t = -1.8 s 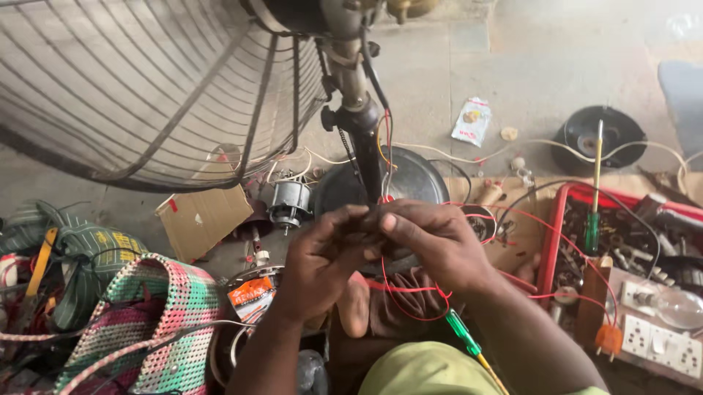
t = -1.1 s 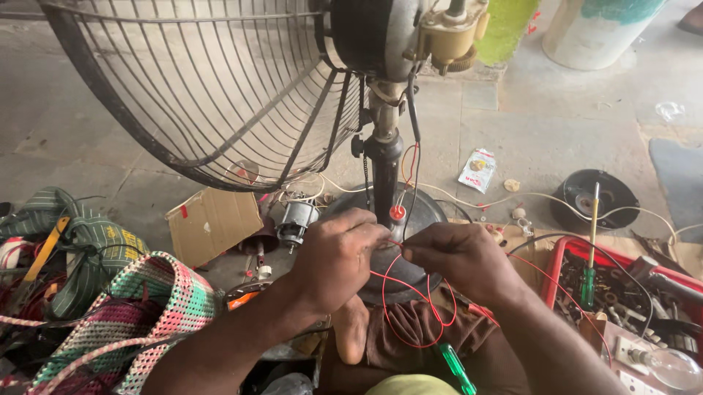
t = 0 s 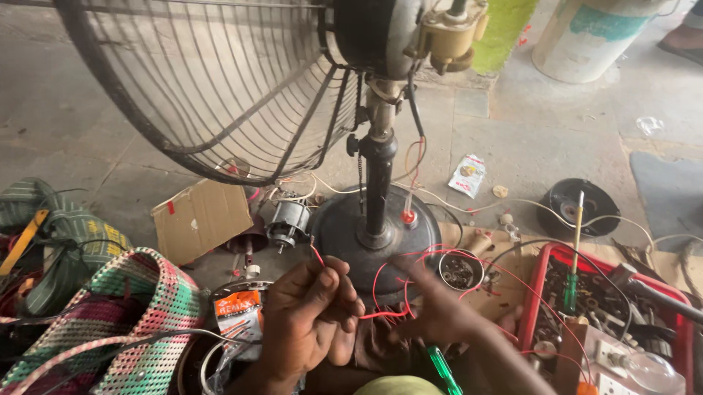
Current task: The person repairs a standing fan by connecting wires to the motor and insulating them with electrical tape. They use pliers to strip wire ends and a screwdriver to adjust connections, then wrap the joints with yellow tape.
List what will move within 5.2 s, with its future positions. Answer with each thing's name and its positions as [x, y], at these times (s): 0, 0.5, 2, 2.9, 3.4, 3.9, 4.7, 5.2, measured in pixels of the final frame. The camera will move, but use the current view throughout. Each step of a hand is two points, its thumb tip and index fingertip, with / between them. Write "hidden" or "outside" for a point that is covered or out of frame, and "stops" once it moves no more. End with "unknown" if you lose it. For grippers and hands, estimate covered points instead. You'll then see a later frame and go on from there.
red test lead wire: [390, 307] [364, 331] [481, 292] stops
red-topped capacitor: [409, 217] [409, 217] [409, 217] [409, 217] [314, 198] hidden hidden hidden
red and yellow motor wires: [415, 160] [415, 160] [415, 160] [415, 160] [339, 159] [346, 173] stops
left hand: [326, 277]/[339, 271] [228, 311]/[237, 297] [289, 229]/[285, 217] [328, 204]/[321, 199] [347, 199]/[348, 187] [355, 222]/[360, 217] [367, 212]/[373, 208] [367, 212]/[371, 207]
right hand: [393, 331]/[388, 267] [430, 291]/[424, 278] [501, 351]/[498, 332] [354, 226]/[367, 199] [351, 197]/[349, 184] [370, 223]/[369, 209] [392, 218]/[385, 225] [406, 216]/[394, 220]

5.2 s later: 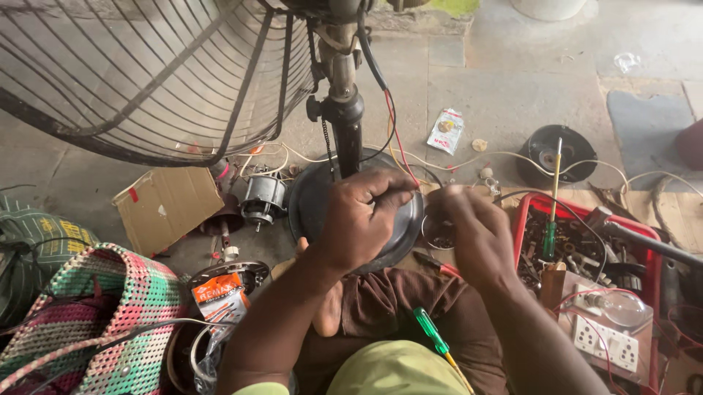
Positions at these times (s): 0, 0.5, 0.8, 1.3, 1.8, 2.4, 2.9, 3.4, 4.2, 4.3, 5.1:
red-topped capacitor: hidden hidden hidden hidden [387, 231] [384, 235] hidden hidden [345, 172] stops
red and yellow motor wires: [397, 140] [405, 145] [403, 141] [395, 137] [383, 136] [382, 139] [410, 129] [391, 117] [353, 95] stops
black power cord: [148, 326] [148, 326] [148, 326] [148, 326] [148, 326] [148, 326] [148, 326] [148, 326] outside outside outside
left hand: [408, 190]/[414, 183] [415, 198]/[422, 189] [414, 196]/[422, 186] [406, 202]/[415, 188] [407, 198]/[410, 185] [402, 204]/[407, 191] [436, 165]/[435, 145] [395, 165]/[352, 123] [76, 247]/[63, 265] [65, 246]/[57, 261] unknown
right hand: [454, 189]/[436, 195] [439, 198]/[427, 200] [438, 197]/[428, 214] [428, 190]/[426, 174] [419, 196]/[417, 185] [422, 199]/[419, 188] [432, 172]/[429, 175] [391, 166]/[391, 160] [267, 275]/[261, 255] [268, 280]/[262, 258] [378, 208]/[379, 179]

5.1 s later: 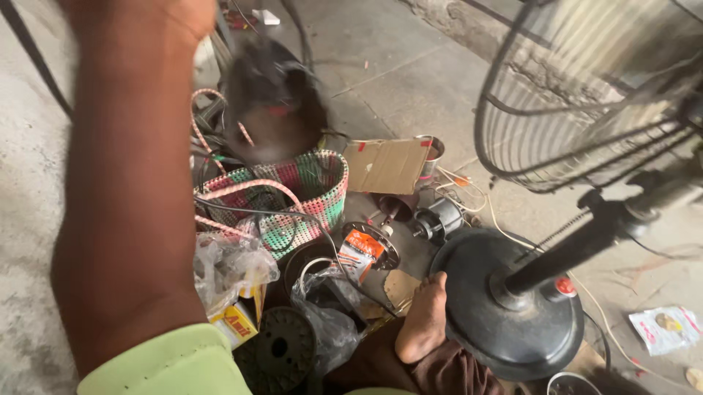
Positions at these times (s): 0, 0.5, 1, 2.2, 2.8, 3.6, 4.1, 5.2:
thin black motor wire: [665, 253] [665, 253] [665, 253] hidden hidden hidden hidden [651, 265]
black motor cover with switch: hidden [431, 309] [494, 383] outside outside stops
black power cord: [303, 182] [405, 175] [358, 264] [324, 254] stops
right hand: [533, 346]/[553, 324] [431, 316]/[432, 290] outside/[520, 348] outside [461, 370]/[460, 363] [474, 387]/[471, 379] outside/[488, 390] [590, 268]/[596, 240]

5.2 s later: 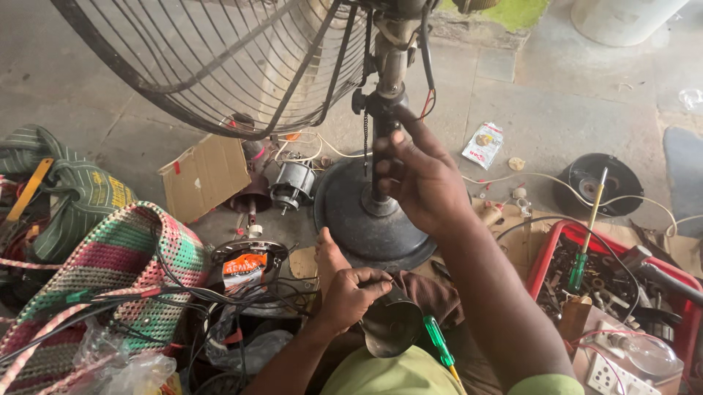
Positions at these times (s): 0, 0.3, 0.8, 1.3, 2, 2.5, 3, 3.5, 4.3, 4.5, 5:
thin black motor wire: [428, 110] [443, 139] [455, 166] [440, 150] stops
black motor cover with switch: [390, 321] [392, 322] [392, 322] [393, 298] [404, 273] [400, 251] [406, 241] [414, 251] [424, 281] [420, 275] [418, 272]
left hand: [390, 285]/[394, 282] [390, 284]/[393, 280] [383, 282]/[389, 276] [389, 265]/[394, 256] [412, 220]/[418, 200] [411, 207]/[420, 196] [410, 205]/[421, 202] [424, 210]/[433, 203] [430, 213]/[439, 210] [431, 210]/[439, 206] [431, 211]/[438, 205]
right hand: [402, 140]/[396, 112] [445, 183]/[435, 180] [461, 202]/[454, 202] [451, 215]/[447, 211] [434, 217]/[428, 210] [429, 213]/[426, 204] [440, 198]/[429, 207] [441, 222]/[447, 207] [441, 213]/[435, 202] [447, 225]/[454, 203] [449, 214]/[444, 209]

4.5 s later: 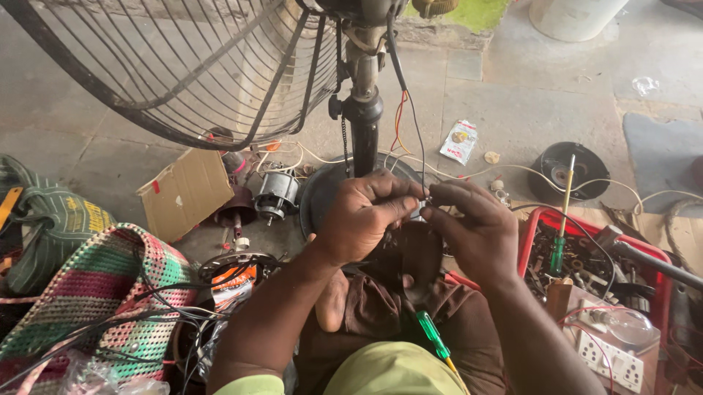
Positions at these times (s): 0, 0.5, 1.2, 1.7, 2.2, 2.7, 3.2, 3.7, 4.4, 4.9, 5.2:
thin black motor wire: [420, 143] [417, 144] [415, 145] [412, 146] [410, 145] [410, 146] [406, 142] stops
black motor cover with switch: [409, 267] [407, 264] [399, 255] [397, 241] [397, 248] [398, 248] [394, 250] [394, 259] [390, 267] stops
left hand: [414, 201]/[421, 198] [413, 203]/[420, 196] [402, 202]/[411, 195] [398, 200]/[406, 193] [401, 204]/[410, 196] [399, 205]/[408, 197] [395, 203]/[402, 196] [394, 211]/[397, 204] [384, 212]/[390, 203] stops
right hand: [430, 215]/[436, 193] [432, 204]/[426, 200] [419, 215]/[422, 198] [429, 200]/[421, 205] [422, 207]/[424, 193] [436, 202]/[421, 204] [415, 207]/[417, 196] [420, 216]/[410, 200] [401, 206]/[399, 193] [445, 197]/[449, 193] [401, 220]/[402, 208]

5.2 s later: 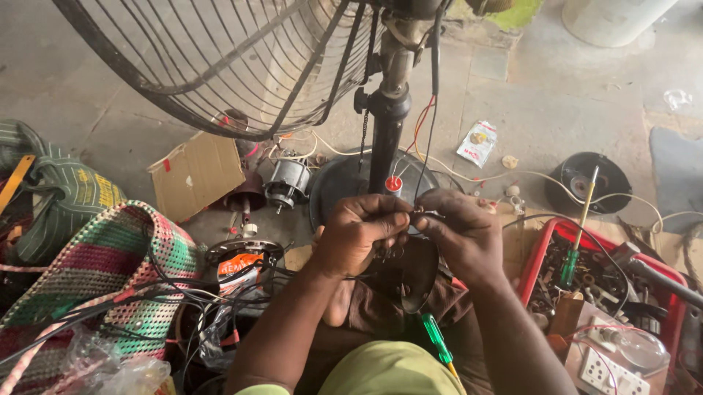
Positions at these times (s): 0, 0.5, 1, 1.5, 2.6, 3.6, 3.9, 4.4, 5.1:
black motor cover with switch: [404, 274] [402, 275] [406, 282] [401, 281] [342, 257] [339, 256] [343, 256] [377, 234] [383, 216]
wooden socket board with bulb: [607, 353] [607, 353] [607, 353] [607, 353] [618, 320] [616, 314] stops
left hand: [402, 219]/[407, 211] [405, 219]/[413, 215] [403, 220]/[409, 218] [401, 224]/[407, 222] [279, 208]/[292, 206] [290, 208]/[297, 201] [289, 210]/[295, 201] [328, 215]/[328, 196] [360, 205]/[356, 178]
right hand: [420, 226]/[423, 214] [421, 223]/[422, 210] [429, 227]/[408, 210] [423, 209]/[416, 209] [564, 360]/[561, 350] outside [548, 392]/[549, 390] [542, 379]/[552, 387] [554, 363]/[546, 368]

